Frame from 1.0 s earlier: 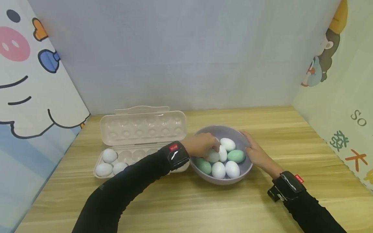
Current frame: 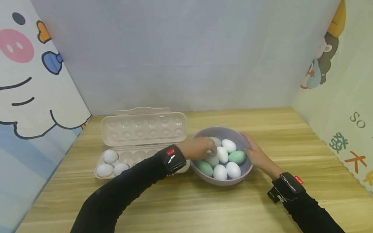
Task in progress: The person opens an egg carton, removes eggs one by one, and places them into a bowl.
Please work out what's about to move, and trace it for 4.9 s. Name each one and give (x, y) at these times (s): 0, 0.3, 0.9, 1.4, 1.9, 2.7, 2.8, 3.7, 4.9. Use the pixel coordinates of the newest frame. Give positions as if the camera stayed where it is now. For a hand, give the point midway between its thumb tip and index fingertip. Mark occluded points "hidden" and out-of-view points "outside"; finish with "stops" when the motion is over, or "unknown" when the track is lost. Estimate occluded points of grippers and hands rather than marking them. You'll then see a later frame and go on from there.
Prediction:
white egg: (121, 169) (120, 170) (119, 171) (119, 168) (137, 155) (166, 135) (176, 136) (199, 155) (198, 155)
left hand: (207, 154) (181, 147) (127, 162) (126, 161) (123, 151) (166, 135) (174, 136) (198, 151) (115, 146)

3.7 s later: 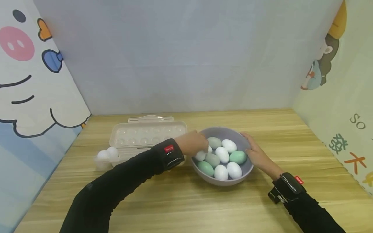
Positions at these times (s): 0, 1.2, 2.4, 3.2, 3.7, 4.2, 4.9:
white egg: (103, 157) hidden (132, 135) (205, 137) (216, 146) (214, 148) (213, 148)
left hand: (198, 151) (116, 145) (135, 137) (205, 135) (212, 144) (209, 143) (134, 137)

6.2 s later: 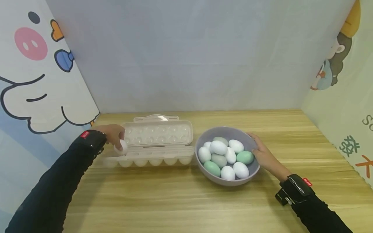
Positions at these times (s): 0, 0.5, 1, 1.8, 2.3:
white egg: (121, 147) (135, 128) (179, 125) (235, 138) (231, 141)
left hand: (124, 144) (138, 128) (180, 125) (230, 135) (227, 139)

